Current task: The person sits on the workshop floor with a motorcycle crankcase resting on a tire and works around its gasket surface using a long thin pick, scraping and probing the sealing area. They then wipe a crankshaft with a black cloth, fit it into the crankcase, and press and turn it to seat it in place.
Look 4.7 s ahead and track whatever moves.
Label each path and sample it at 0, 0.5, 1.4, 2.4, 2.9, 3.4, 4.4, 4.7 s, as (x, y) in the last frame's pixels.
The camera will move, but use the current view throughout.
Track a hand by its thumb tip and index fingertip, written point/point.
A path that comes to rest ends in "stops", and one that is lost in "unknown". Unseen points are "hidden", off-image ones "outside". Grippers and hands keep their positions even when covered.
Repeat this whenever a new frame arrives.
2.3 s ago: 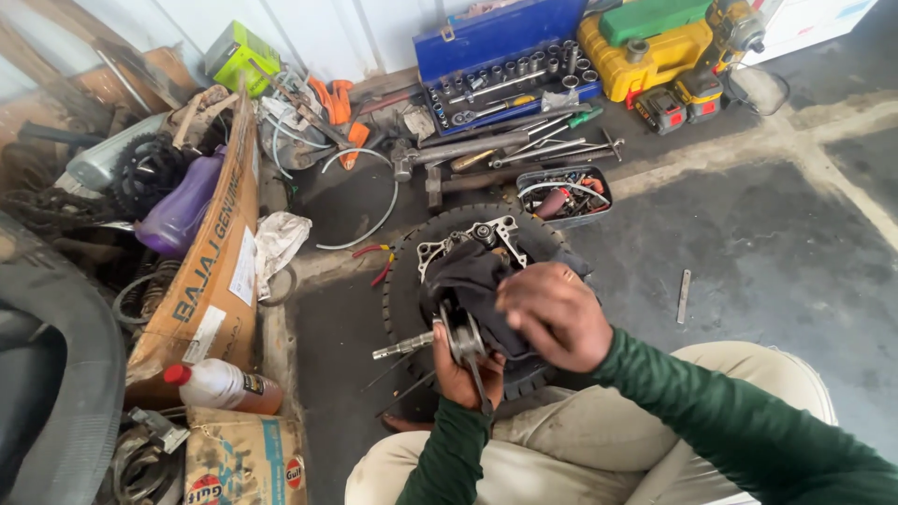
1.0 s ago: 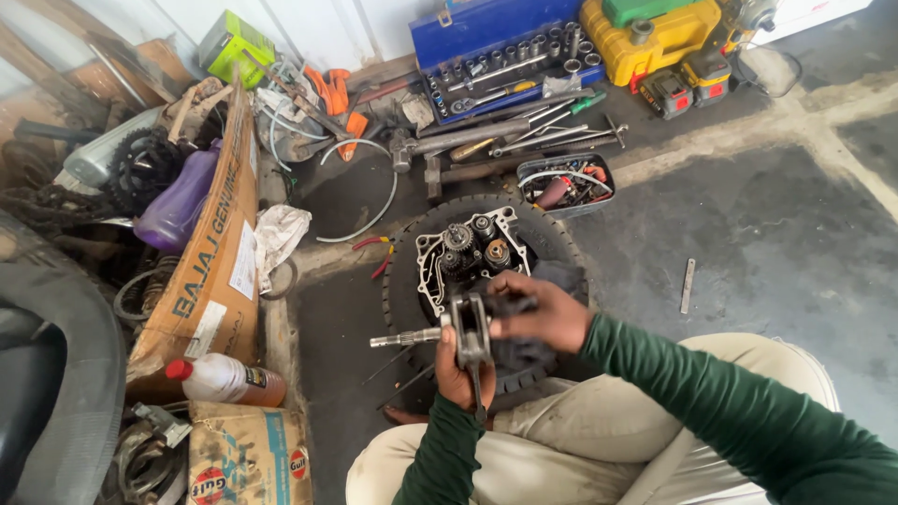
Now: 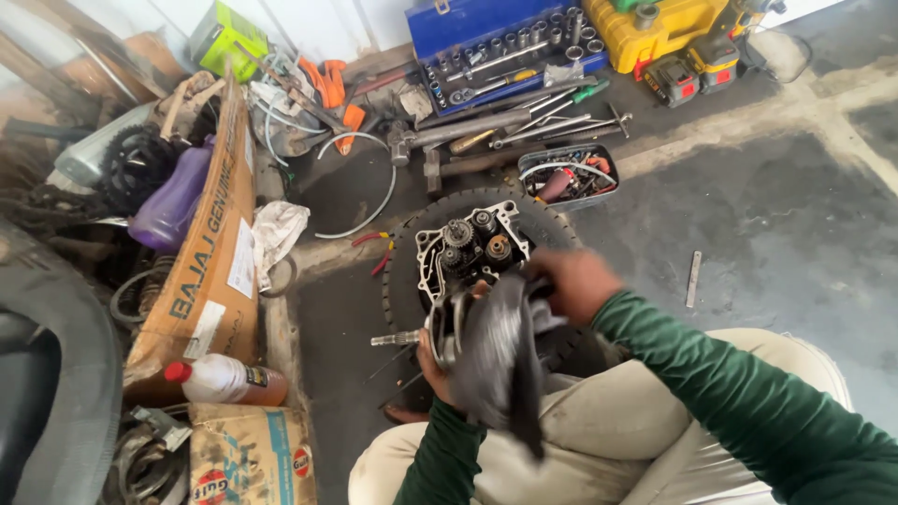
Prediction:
metal crankshaft with connecting rod: (449, 331) (456, 322) (459, 324) (466, 322) (460, 322) (456, 324) (461, 324) (478, 331)
black cloth: (502, 358) (551, 264) (522, 254) (516, 255) (522, 246) (538, 257) (562, 293) (560, 313)
left hand: (425, 327)/(459, 292) (408, 326)/(453, 286) (421, 326)/(457, 288) (432, 322)/(465, 289) (420, 324)/(457, 287) (419, 325)/(455, 289) (433, 322)/(468, 289) (458, 333)/(478, 296)
right hand: (542, 295)/(529, 274) (586, 271)/(597, 228) (510, 286)/(531, 322) (494, 343)/(493, 297) (546, 239)/(542, 290) (563, 271)/(576, 258) (496, 351)/(493, 312) (505, 295)/(515, 286)

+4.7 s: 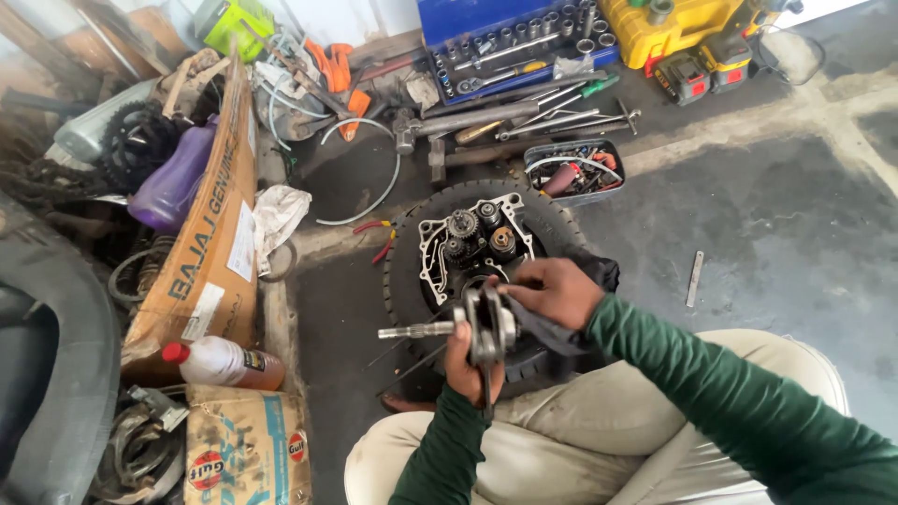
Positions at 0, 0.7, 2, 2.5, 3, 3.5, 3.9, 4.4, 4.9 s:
metal crankshaft with connecting rod: (481, 325) (460, 323) (507, 306) (563, 241) (564, 260) (559, 296) (530, 283) (533, 294) (524, 301)
black cloth: (564, 309) (552, 295) (575, 328) (568, 338) (548, 276) (573, 285) (462, 297) (501, 273) (484, 281)
left hand: (460, 327)/(481, 290) (428, 320)/(461, 287) (447, 302)/(508, 291) (527, 326)/(526, 321) (530, 306)/(518, 303) (549, 276)/(532, 278) (445, 281)/(448, 267) (476, 298)/(476, 276) (478, 313)/(468, 276)
right hand: (509, 289)/(519, 280) (507, 344)/(507, 304) (551, 313)/(567, 348) (604, 254)/(598, 299) (585, 275)/(589, 312) (567, 315)/(567, 337) (573, 298)/(579, 338) (569, 305)/(577, 345) (563, 307)/(579, 346)

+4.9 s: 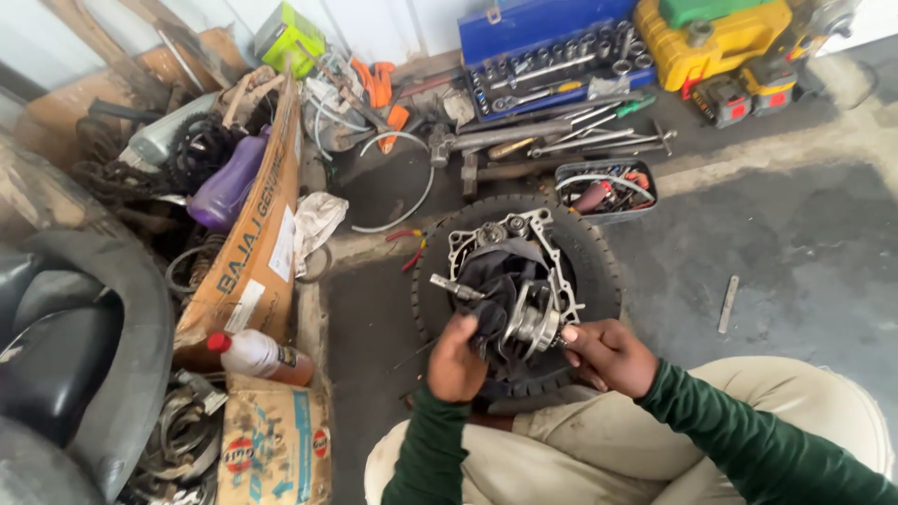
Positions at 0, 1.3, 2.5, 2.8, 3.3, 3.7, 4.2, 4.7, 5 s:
metal crankshaft with connecting rod: (530, 320) (525, 347) (539, 327) (543, 338) (538, 328) (531, 341) (526, 340) (530, 340) (525, 346)
black cloth: (491, 297) (492, 306) (492, 306) (495, 313) (485, 316) (497, 306) (504, 300) (491, 301) (509, 303)
left hand: (485, 329)/(478, 292) (490, 337)/(482, 317) (489, 343)/(488, 335) (506, 354)/(491, 305) (480, 353)/(474, 320) (491, 347)/(490, 315) (494, 341)/(494, 315) (472, 345)/(469, 323) (491, 356)/(488, 326)
right hand: (568, 328)/(583, 368) (569, 334)/(597, 377) (587, 324)/(604, 365) (594, 330)/(621, 371) (585, 327)/(604, 375) (572, 348)/(589, 371) (566, 345)/(584, 384) (574, 337)/(591, 383) (558, 358)/(576, 385)

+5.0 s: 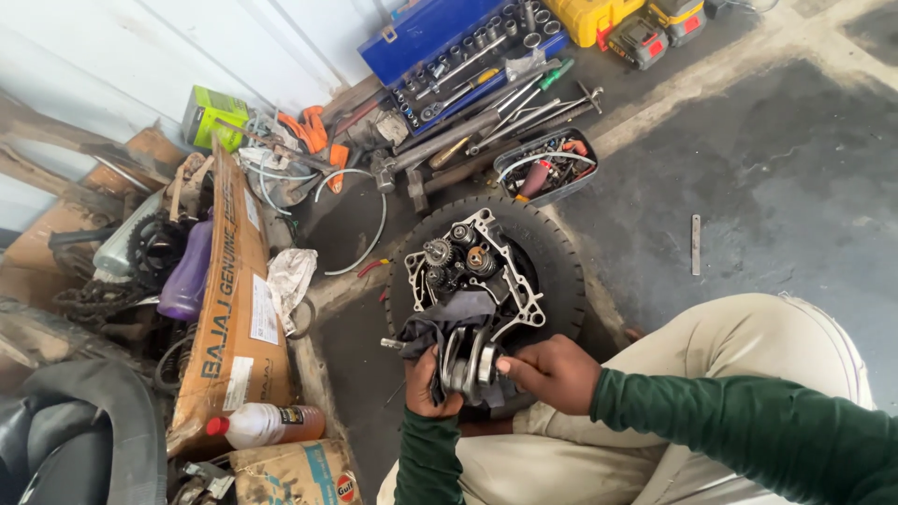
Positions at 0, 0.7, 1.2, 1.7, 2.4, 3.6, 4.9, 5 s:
metal crankshaft with connecting rod: (469, 361) (473, 344) (478, 346) (473, 341) (476, 344) (463, 364) (490, 290) (492, 299)
black cloth: (443, 323) (445, 357) (427, 350) (415, 317) (409, 325) (374, 334) (465, 338) (449, 332)
left hand: (451, 375)/(438, 348) (441, 348)/(450, 336) (450, 378)/(429, 335) (419, 347)/(406, 325) (428, 336)/(428, 322) (329, 358)/(355, 332) (466, 363)/(448, 321) (455, 349)/(441, 311)
right hand: (501, 364)/(531, 383) (508, 349)/(532, 353) (520, 326)/(553, 363) (515, 330)/(540, 364) (513, 340)/(541, 370) (503, 358)/(532, 393) (525, 306)/(538, 345) (525, 310)/(539, 347)

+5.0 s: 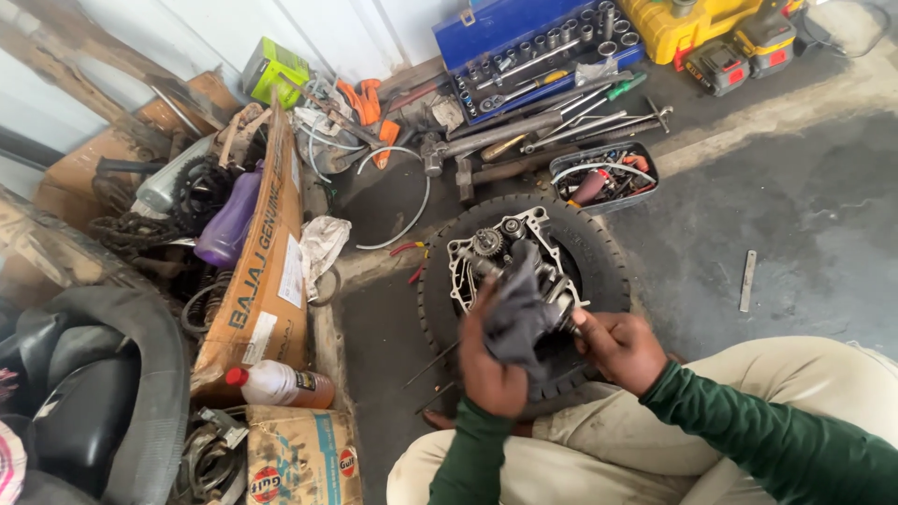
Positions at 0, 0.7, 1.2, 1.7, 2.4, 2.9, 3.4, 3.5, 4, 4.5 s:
metal crankshaft with connecting rod: (547, 296) (572, 252) (542, 291) (546, 274) (566, 264) (557, 275) (541, 299) (535, 304) stops
black cloth: (515, 317) (528, 332) (554, 348) (495, 351) (478, 348) (491, 367) (383, 316) (376, 345) stops
left hand: (515, 335)/(509, 295) (543, 355)/(544, 319) (516, 323)/(554, 313) (505, 375)/(482, 341) (465, 343)/(456, 330) (492, 373)/(477, 338) (412, 317)/(379, 305) (437, 308)/(439, 295) (491, 316)/(530, 330) (497, 339)/(523, 352)
right hand: (581, 313)/(587, 352) (613, 279)/(606, 320) (590, 307)/(589, 352) (587, 300)/(587, 337) (615, 283)/(610, 327) (605, 286)/(606, 330) (590, 301)/(599, 346) (587, 304)/(600, 350) (586, 304)/(599, 348) (576, 313)/(583, 341)

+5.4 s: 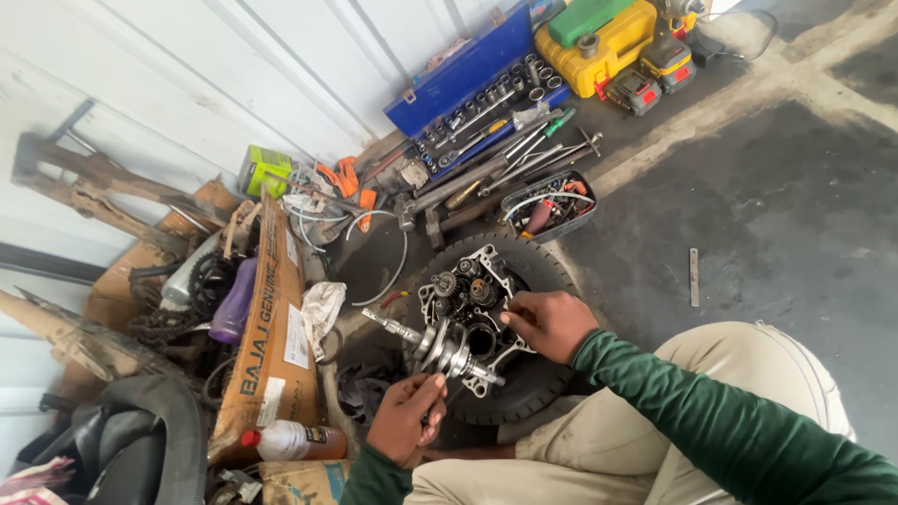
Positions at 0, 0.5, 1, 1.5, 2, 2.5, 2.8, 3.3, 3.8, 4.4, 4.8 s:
metal crankshaft with connecting rod: (443, 348) (491, 384) (458, 352) (462, 346) (472, 345) (473, 341) (461, 327) (445, 329) (441, 353) (454, 352) (455, 351)
left hand: (436, 378)/(441, 397) (473, 419)/(473, 443) (437, 388)/(437, 411) (437, 363)/(449, 382) (452, 363)/(463, 377) (449, 365)/(451, 381) (436, 354)/(442, 370) (427, 354)/(437, 362) (436, 375)/(441, 383) (436, 367)/(438, 375) (446, 380)/(446, 393)
right hand: (504, 317)/(515, 314) (486, 337)/(470, 326) (457, 320)/(453, 323) (449, 329)/(454, 316) (458, 336)/(458, 322) (453, 326)/(467, 317) (459, 294)/(478, 294) (441, 289)/(448, 284) (417, 346)/(418, 337) (434, 346)/(447, 338) (441, 346)/(438, 333)

